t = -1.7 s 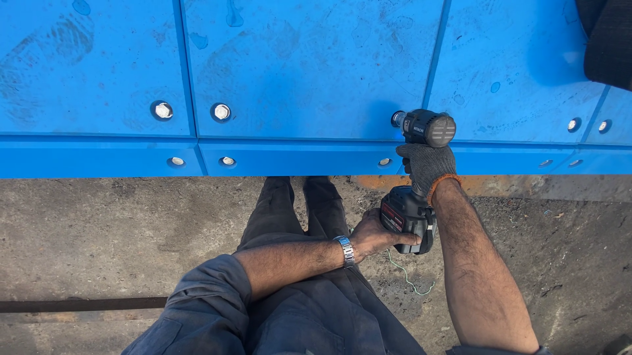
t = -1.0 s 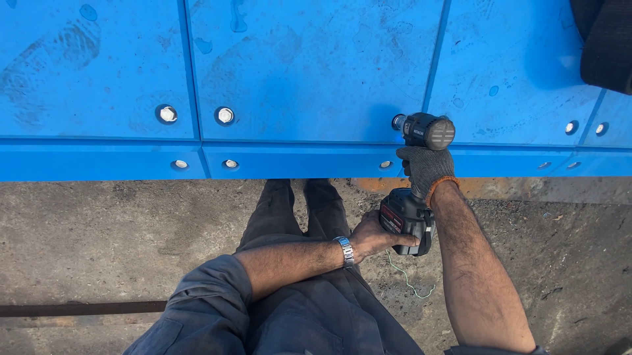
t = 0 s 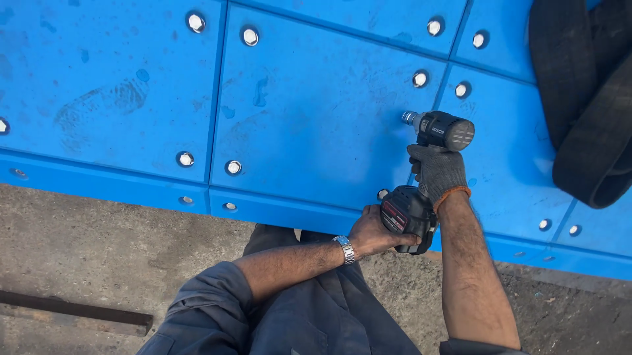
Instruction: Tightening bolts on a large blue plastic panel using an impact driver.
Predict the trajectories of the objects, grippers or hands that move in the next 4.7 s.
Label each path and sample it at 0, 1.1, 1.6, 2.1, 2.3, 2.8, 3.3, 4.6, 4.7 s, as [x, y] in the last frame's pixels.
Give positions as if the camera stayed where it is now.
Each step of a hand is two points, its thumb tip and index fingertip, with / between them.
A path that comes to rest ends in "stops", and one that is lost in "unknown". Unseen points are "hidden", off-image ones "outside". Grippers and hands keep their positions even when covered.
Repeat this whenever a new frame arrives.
black cordless impact driver: [440, 134] [447, 106] [448, 105] [446, 102] [446, 102] [448, 102] [448, 101] [393, 120] [379, 113]
left hand: [415, 245]/[386, 208] [445, 224]/[414, 199] [448, 225]/[419, 201] [448, 221]/[422, 200] [448, 222]/[425, 202] [450, 222]/[424, 200] [450, 222]/[425, 200] [384, 242]/[359, 205] [376, 235]/[351, 201]
right hand: [410, 151]/[413, 157] [421, 127]/[425, 131] [424, 128]/[429, 133] [423, 127]/[427, 133] [423, 127]/[427, 131] [425, 127]/[429, 131] [424, 126]/[429, 132] [367, 147]/[371, 148] [355, 143]/[359, 145]

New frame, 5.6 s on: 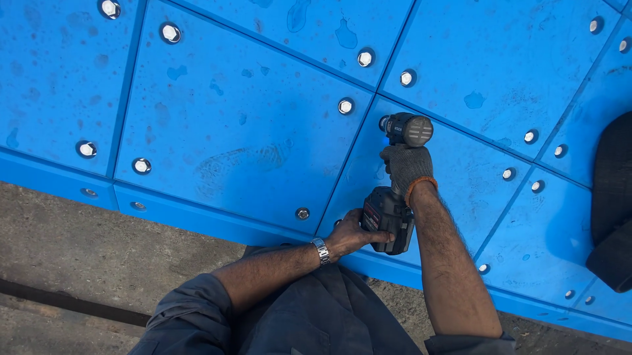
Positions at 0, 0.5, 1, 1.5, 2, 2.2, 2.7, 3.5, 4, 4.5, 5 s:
black cordless impact driver: [406, 132] [401, 133] [402, 130] [400, 132] [403, 131] [402, 128] [409, 120] [348, 184] [348, 144] [363, 153] [378, 157]
left hand: [391, 242]/[368, 219] [393, 242]/[369, 218] [396, 240]/[372, 217] [398, 241]/[372, 219] [401, 239]/[373, 215] [402, 239]/[374, 215] [402, 229]/[377, 208] [343, 295]/[333, 260] [336, 252]/[321, 222] [313, 249]/[292, 210] [376, 267]/[360, 240]
right hand: [383, 154]/[384, 159] [380, 152]/[383, 160] [381, 152]/[384, 157] [380, 152]/[384, 158] [382, 152]/[386, 157] [383, 151]/[386, 155] [387, 143]/[389, 148] [327, 207]/[334, 213] [326, 165]/[328, 170] [334, 161]/[335, 162] [357, 175]/[362, 179]

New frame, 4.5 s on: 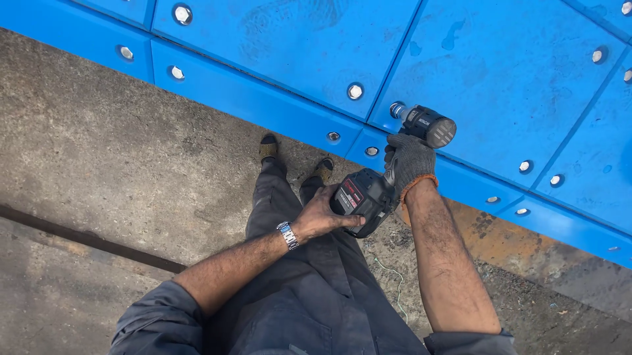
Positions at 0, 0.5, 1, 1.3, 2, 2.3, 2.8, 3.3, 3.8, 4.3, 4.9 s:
black cordless impact driver: [426, 129] [439, 136] [439, 142] [441, 140] [443, 142] [443, 142] [441, 141] [436, 134] [424, 125] [412, 119] [410, 127]
left hand: [361, 225]/[337, 184] [424, 250]/[404, 222] [420, 253]/[413, 230] [420, 251]/[412, 232] [417, 251]/[411, 230] [417, 250]/[409, 227] [416, 248]/[405, 223] [412, 243]/[406, 221] [404, 239]/[384, 205] [393, 231]/[372, 201] [343, 223]/[324, 185]
right hand: [392, 136]/[392, 137] [414, 153]/[417, 158] [413, 157]/[416, 162] [413, 158]/[416, 162] [415, 158]/[418, 164] [415, 158]/[418, 163] [414, 155]/[416, 160] [409, 150]/[411, 153] [395, 144]/[397, 149] [384, 139]/[387, 143] [376, 133]/[377, 137]

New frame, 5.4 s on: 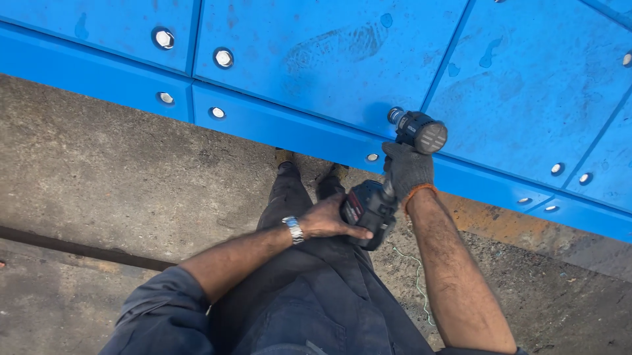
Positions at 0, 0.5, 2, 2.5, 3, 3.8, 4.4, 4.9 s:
black cordless impact driver: [419, 135] [430, 127] [289, 69] [334, 51] [352, 57] [427, 56] [436, 67] [431, 68]
left hand: [366, 240]/[349, 202] [460, 240]/[440, 204] unknown
right hand: [385, 147]/[386, 152] [417, 151]/[432, 152] [287, 99]/[289, 111] [329, 79]/[326, 91] [350, 84]/[347, 99] [403, 77]/[404, 86] [411, 86]/[414, 92] [404, 87]/[409, 93]

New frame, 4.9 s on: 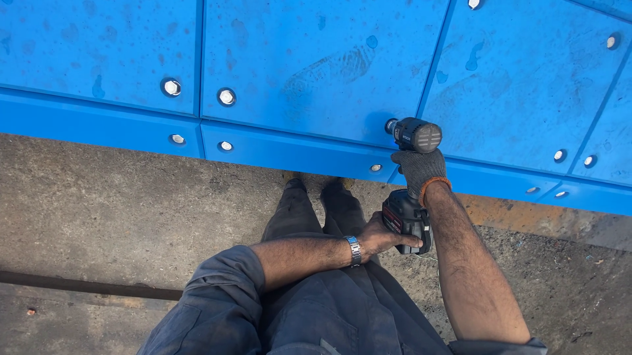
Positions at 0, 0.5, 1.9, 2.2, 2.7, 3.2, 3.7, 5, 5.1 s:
black cordless impact driver: [415, 138] [450, 140] [480, 97] [499, 104] [498, 99] stops
left hand: [418, 248]/[409, 224] [425, 253]/[397, 215] [416, 198]/[383, 171] [470, 219]/[428, 194] [486, 219]/[441, 192] [489, 217]/[444, 191] stops
right hand: [393, 158]/[398, 160] [417, 159]/[420, 159] [445, 106]/[445, 109] [466, 117]/[466, 119] [470, 120]/[472, 124] stops

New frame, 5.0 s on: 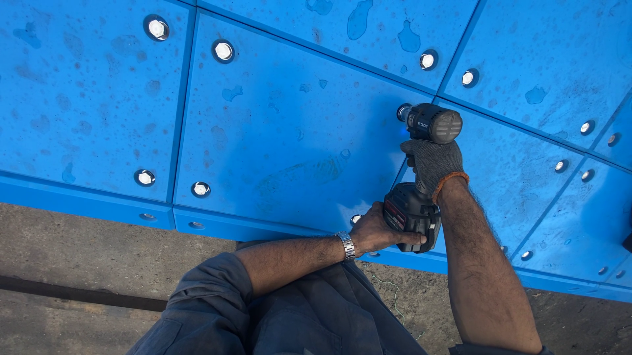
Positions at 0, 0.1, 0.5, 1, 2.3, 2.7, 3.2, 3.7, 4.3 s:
black cordless impact driver: [431, 126] [430, 125] [431, 125] [432, 132] [451, 88] [454, 92] [472, 103] [466, 93] [461, 92]
left hand: [419, 245]/[389, 209] [419, 244]/[388, 209] [420, 244]/[389, 209] [422, 249]/[391, 215] [391, 208]/[367, 175] [384, 205]/[358, 179] [465, 227]/[451, 208] [462, 219]/[445, 201] [461, 217]/[443, 202]
right hand: [404, 149]/[408, 151] [404, 148]/[408, 151] [405, 148]/[409, 150] [408, 155]/[410, 158] [413, 104]/[412, 107] [414, 107]/[412, 110] [442, 123]/[445, 125] [436, 118]/[440, 118] [433, 117]/[438, 117]

